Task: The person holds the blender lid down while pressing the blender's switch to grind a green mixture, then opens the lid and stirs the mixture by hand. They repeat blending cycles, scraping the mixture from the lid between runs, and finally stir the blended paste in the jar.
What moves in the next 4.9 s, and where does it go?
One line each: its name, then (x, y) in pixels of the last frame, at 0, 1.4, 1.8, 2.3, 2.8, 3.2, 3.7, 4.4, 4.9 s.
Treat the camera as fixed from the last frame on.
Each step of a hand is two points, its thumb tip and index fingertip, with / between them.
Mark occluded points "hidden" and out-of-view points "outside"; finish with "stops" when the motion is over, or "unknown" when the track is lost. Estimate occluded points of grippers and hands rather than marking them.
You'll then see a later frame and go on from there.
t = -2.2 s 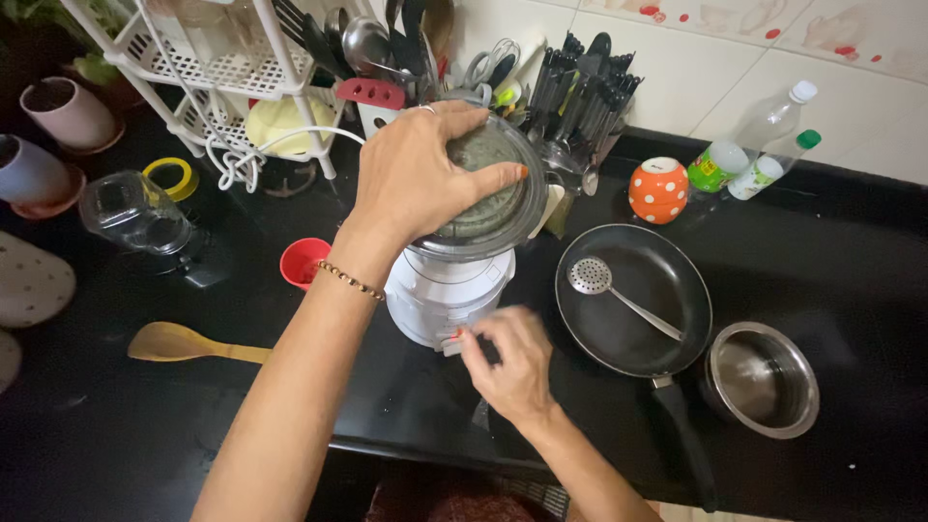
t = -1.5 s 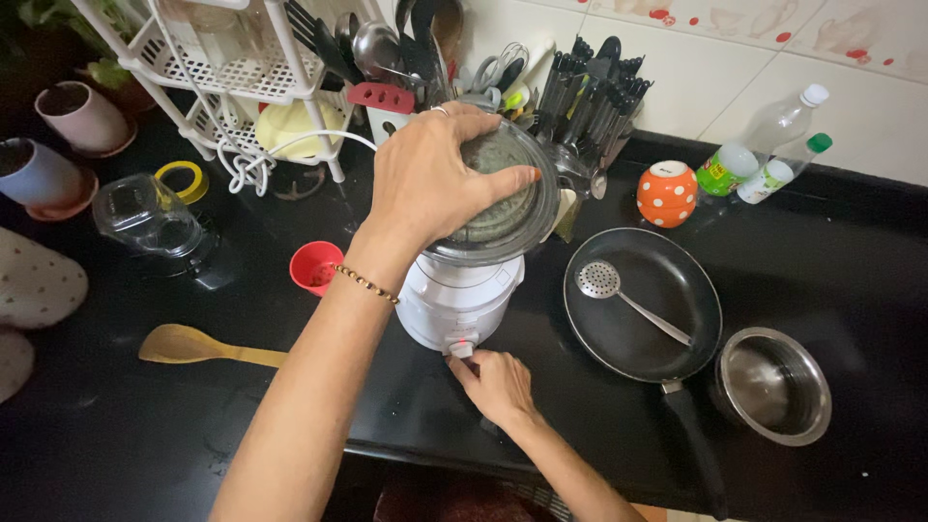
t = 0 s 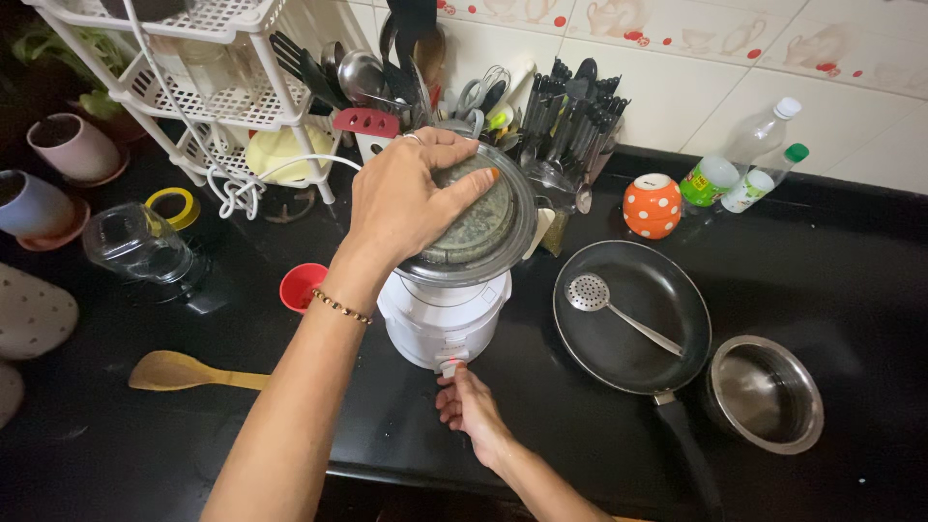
clear round blender lid: (461, 207) (462, 210) (462, 210) (462, 211) (461, 212) (463, 206) (447, 204) stops
left hand: (489, 180)/(471, 151) (509, 217)/(474, 152) (504, 212)/(468, 151) (503, 214)/(465, 151) (503, 215)/(462, 151) (502, 211)/(461, 147) (485, 177)/(462, 145) (412, 106)/(463, 151) (396, 103)/(463, 145)
right hand: (463, 367)/(440, 386) (449, 379)/(455, 388) (447, 382)/(454, 390) (449, 381)/(455, 389) (445, 373)/(455, 391) (485, 353)/(509, 366) (434, 283)/(513, 131) (437, 295)/(518, 136) (436, 295)/(520, 137)

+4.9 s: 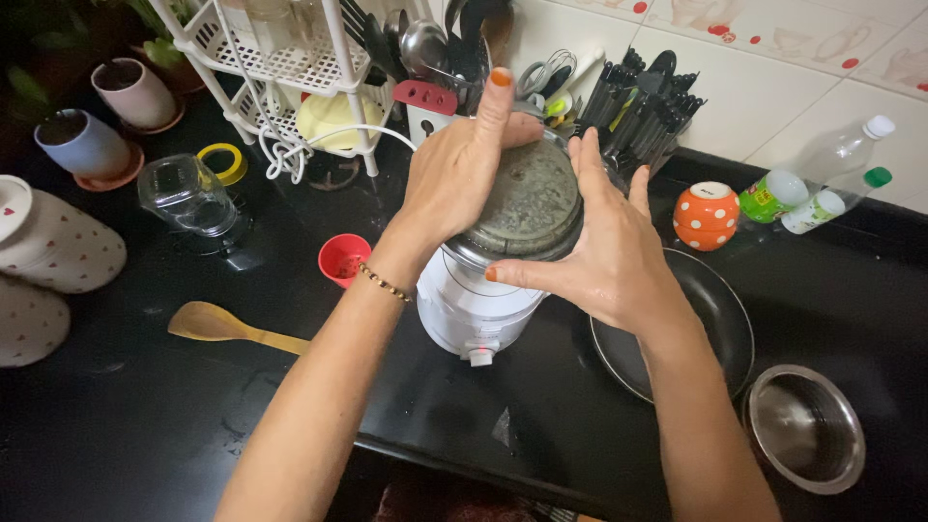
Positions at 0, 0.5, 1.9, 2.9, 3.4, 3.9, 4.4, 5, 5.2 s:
clear round blender lid: (515, 196) (518, 191) (540, 202) (542, 203) (539, 203) (536, 200) (530, 200) (525, 193) (513, 189)
left hand: (493, 81)/(539, 132) (494, 76)/(537, 131) (589, 216)/(555, 136) (587, 218)/(551, 135) (585, 217)/(551, 134) (583, 216)/(551, 135) (571, 191)/(551, 137) (578, 189)/(546, 128) (543, 302)/(565, 135)
right hand: (494, 283)/(603, 131) (494, 281)/(603, 132) (481, 363)/(497, 372) (482, 378)/(499, 374) (479, 359)/(488, 363) (579, 213)/(633, 156) (584, 241)/(598, 158) (585, 242)/(586, 176) (585, 243)/(581, 190)

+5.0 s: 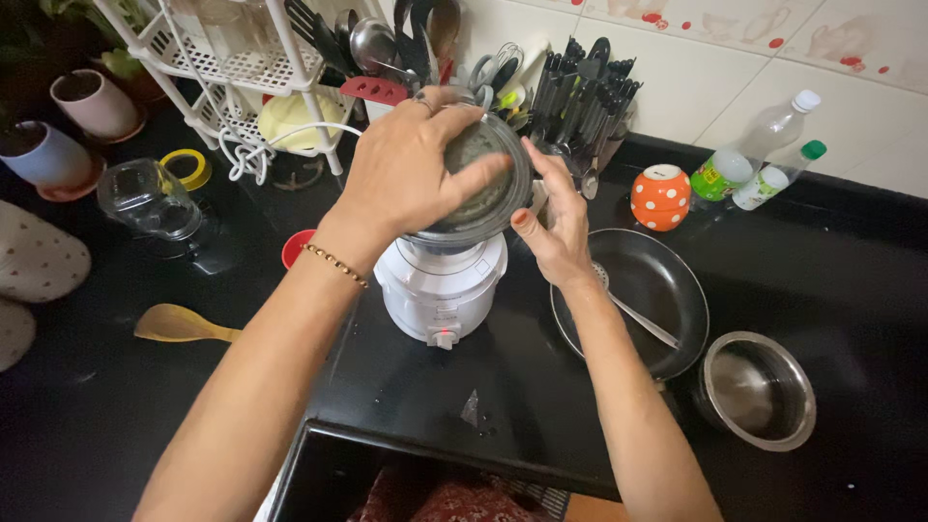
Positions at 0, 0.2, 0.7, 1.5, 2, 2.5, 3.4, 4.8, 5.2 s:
clear round blender lid: (458, 174) (449, 172) (454, 174) (460, 176) (462, 175) (448, 175) (413, 79) (356, 59) (436, 73)
left hand: (504, 165)/(473, 111) (484, 278)/(494, 117) (471, 257)/(499, 122) (478, 259)/(500, 119) (478, 261)/(500, 121) (478, 264)/(499, 127) (417, 77)/(417, 11) (253, 17)/outside (377, 62)/(386, 7)
right hand: (515, 216)/(520, 157) (515, 217)/(519, 171) (516, 216)/(519, 173) (527, 211)/(524, 172) (602, 187)/(569, 160) (518, 204)/(554, 150) (573, 173)/(561, 159) (496, 168)/(496, 164) (435, 67)/(428, 51)

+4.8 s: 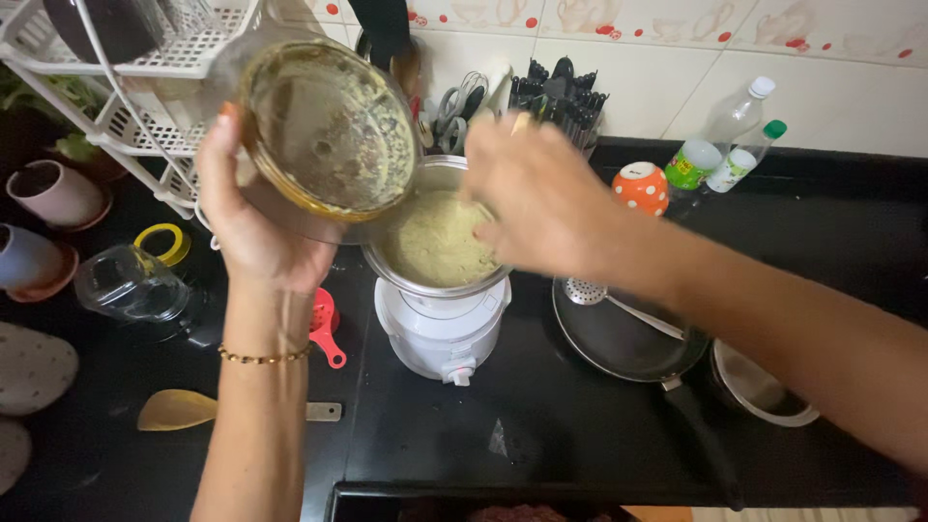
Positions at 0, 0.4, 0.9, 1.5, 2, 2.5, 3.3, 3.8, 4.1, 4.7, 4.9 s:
clear round blender lid: (322, 130) (402, 128) (416, 119) (396, 116) (392, 110) (345, 124) (323, 128) (377, 118) (564, 151) (740, 301) (730, 294)
left hand: (216, 114)/(307, 73) (344, 130)/(343, 73) (339, 136)/(346, 82) (338, 143)/(328, 85) (329, 138)/(316, 80) (280, 136)/(260, 87) (233, 152)/(234, 94) (289, 156)/(300, 112) (479, 169)/(501, 142) (688, 261)/(710, 268) (680, 257)/(701, 264)
right hand: (475, 205)/(475, 201) (399, 116)/(390, 102) (440, 207)/(384, 171) (448, 204)/(420, 182) (497, 168)/(419, 121) (456, 208)/(441, 195) (487, 218)/(441, 214) (497, 188)/(499, 180) (737, 210)/(735, 215) (704, 359)/(731, 344) (722, 350)/(741, 337)

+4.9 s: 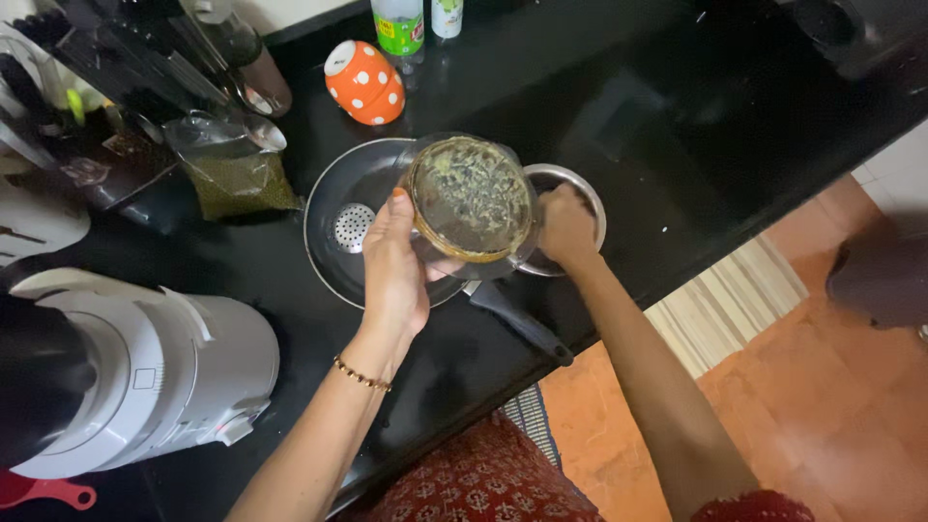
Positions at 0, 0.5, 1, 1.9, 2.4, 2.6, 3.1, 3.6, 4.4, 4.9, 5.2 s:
clear round blender lid: (470, 200) (383, 222) outside outside outside outside outside outside outside (87, 335) (25, 361)
small steel pot: (558, 218) (565, 221) (333, 114) outside outside outside outside (8, 116) (434, 174) (572, 230) (560, 239)
left hand: (399, 191)/(431, 179) (343, 213)/(366, 170) outside unknown
right hand: (529, 220)/(539, 197) (614, 220)/(620, 208) (450, 49)/(456, 48) outside outside outside (75, 2)/outside (111, 13)/(136, 4) (499, 149)/(490, 132) (618, 236)/(617, 218) (601, 245)/(612, 220)

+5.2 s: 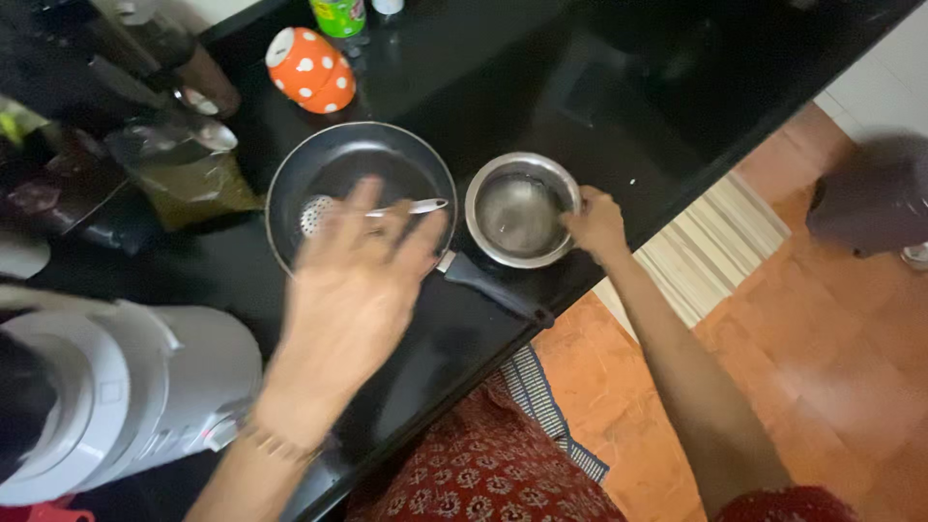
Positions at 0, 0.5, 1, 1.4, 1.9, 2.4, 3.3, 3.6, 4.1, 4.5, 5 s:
left hand: (424, 264)/(428, 214) (467, 238)/(461, 232) (277, 272)/(233, 228) outside outside outside outside outside outside outside outside
right hand: (565, 213)/(575, 186) (512, 224)/(509, 222) (384, 234)/(376, 182) outside outside outside (194, 450)/(233, 422) (204, 457)/(221, 419) (222, 436)/(245, 413) (211, 414)/(233, 444) outside

